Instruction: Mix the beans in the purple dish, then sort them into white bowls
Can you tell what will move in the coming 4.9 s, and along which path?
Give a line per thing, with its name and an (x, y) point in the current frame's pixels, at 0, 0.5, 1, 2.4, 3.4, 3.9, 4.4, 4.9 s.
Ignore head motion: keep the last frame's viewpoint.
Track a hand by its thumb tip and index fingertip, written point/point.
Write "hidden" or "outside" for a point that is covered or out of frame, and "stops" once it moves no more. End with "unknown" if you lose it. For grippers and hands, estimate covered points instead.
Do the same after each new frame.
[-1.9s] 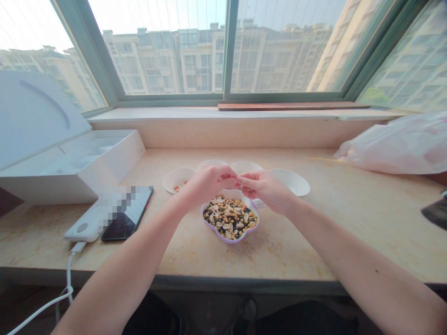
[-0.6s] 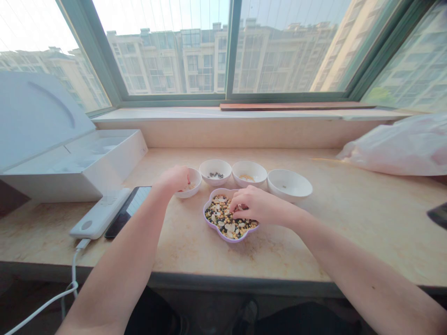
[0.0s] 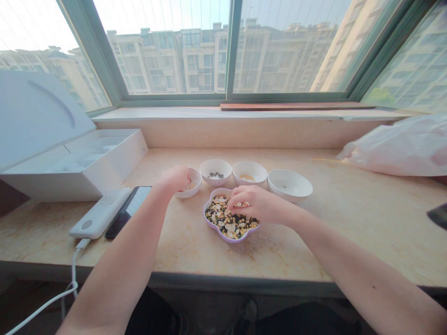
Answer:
left hand: (185, 186)/(185, 189) (216, 180)/(219, 184) (233, 211)/(243, 217) (236, 183)/(241, 187) (237, 204)/(244, 211) (235, 201)/(240, 208) (239, 178)/(243, 179) (227, 189)/(233, 190)
right hand: (231, 212)/(228, 217) (244, 177)/(239, 177) (251, 172)/(245, 167) (232, 189)/(232, 196) (250, 174)/(247, 171) (248, 174)/(246, 172) (239, 178)/(236, 188) (239, 179)/(237, 183)

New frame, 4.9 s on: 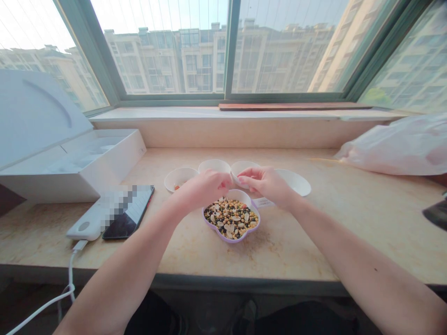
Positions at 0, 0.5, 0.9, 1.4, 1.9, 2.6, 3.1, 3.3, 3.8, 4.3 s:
left hand: (226, 189)/(232, 190) (214, 205)/(222, 214) (223, 189)/(229, 198) (230, 178)/(235, 183) (186, 173)/(191, 177) (180, 188)/(184, 187) (185, 182)/(185, 181) (185, 182)/(185, 181) (186, 180)/(186, 181) (202, 178)/(203, 179)
right hand: (238, 179)/(236, 182) (250, 172)/(245, 172) (252, 171)/(245, 168) (235, 179)/(232, 191) (235, 203)/(222, 202) (227, 218)/(220, 220) (227, 217)/(223, 221) (226, 214)/(222, 219) (225, 208)/(220, 211) (225, 207)/(220, 209)

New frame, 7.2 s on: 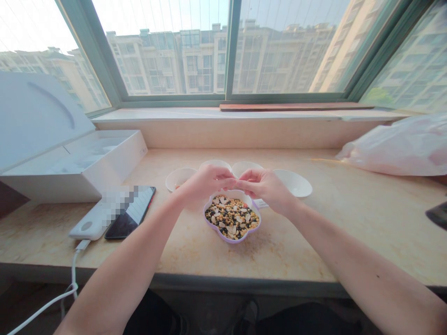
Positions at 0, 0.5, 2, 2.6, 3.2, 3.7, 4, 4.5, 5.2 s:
left hand: (235, 182)/(234, 189) (185, 186)/(182, 191) (192, 176)/(190, 180) (235, 215)/(243, 211) (231, 206)/(239, 216) (229, 204)/(238, 210) (233, 189)/(240, 192) (214, 170)/(217, 174) (213, 173)/(213, 181)
right hand: (232, 183)/(236, 187) (230, 218)/(221, 205) (226, 212)/(227, 215) (250, 172)/(243, 173) (246, 175)/(242, 174) (245, 175)/(242, 174) (245, 174)/(239, 172) (230, 225)/(225, 212) (231, 217)/(228, 223)

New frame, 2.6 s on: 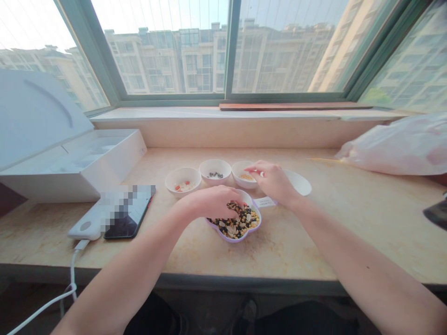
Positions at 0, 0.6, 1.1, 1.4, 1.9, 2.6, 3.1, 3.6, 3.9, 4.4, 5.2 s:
left hand: (235, 214)/(243, 211) (231, 205)/(238, 215) (229, 203)/(238, 209) (233, 188)/(240, 191) (214, 169)/(216, 173) (213, 172)/(212, 180) (215, 175)/(217, 181) (229, 208)/(235, 210) (230, 216)/(236, 218) (231, 212)/(235, 220) (216, 173)/(223, 171)
right hand: (250, 172)/(242, 173) (246, 175)/(242, 174) (245, 175)/(242, 174) (245, 173)/(239, 172) (230, 224)/(224, 211) (231, 216)/(228, 222) (228, 215)/(229, 219) (247, 172)/(246, 175) (249, 172)/(247, 170) (247, 174)/(246, 172) (240, 185)/(234, 185)

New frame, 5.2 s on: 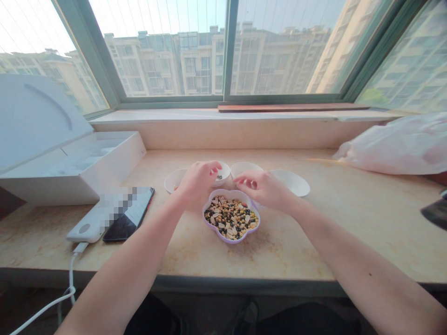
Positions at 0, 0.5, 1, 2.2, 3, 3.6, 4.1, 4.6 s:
left hand: (215, 174)/(222, 173) (214, 170)/(217, 168) (218, 175)/(222, 175) (221, 176)/(223, 180) (230, 174)/(233, 177) (215, 169)/(213, 167) (216, 170)/(215, 170) (217, 170)/(217, 171)
right hand: (239, 186)/(233, 186) (228, 234)/(216, 218) (225, 233)/(216, 231) (223, 214)/(219, 218) (229, 186)/(226, 193) (222, 236)/(214, 232) (222, 232)/(217, 236) (222, 230)/(219, 236)

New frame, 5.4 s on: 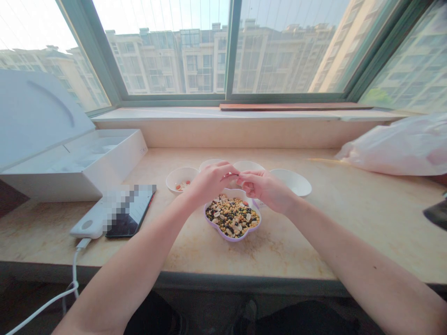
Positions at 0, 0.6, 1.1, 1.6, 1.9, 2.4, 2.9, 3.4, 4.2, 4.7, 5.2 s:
left hand: (236, 177)/(240, 179) (217, 168)/(216, 173) (216, 168)/(217, 172) (239, 180)/(243, 184) (232, 176)/(235, 184) (183, 184)/(186, 187) (191, 178)/(191, 183) (195, 178)/(195, 183) (209, 171)/(212, 175) (238, 180)/(241, 183) (184, 172)/(188, 177)
right hand: (237, 177)/(238, 184) (222, 219)/(222, 221) (224, 213)/(229, 222) (233, 182)/(233, 192) (232, 184)/(230, 190) (221, 225)/(213, 221) (225, 221)/(220, 229) (223, 229)/(219, 232) (227, 194)/(225, 195) (235, 180)/(236, 174) (231, 210)/(231, 207)

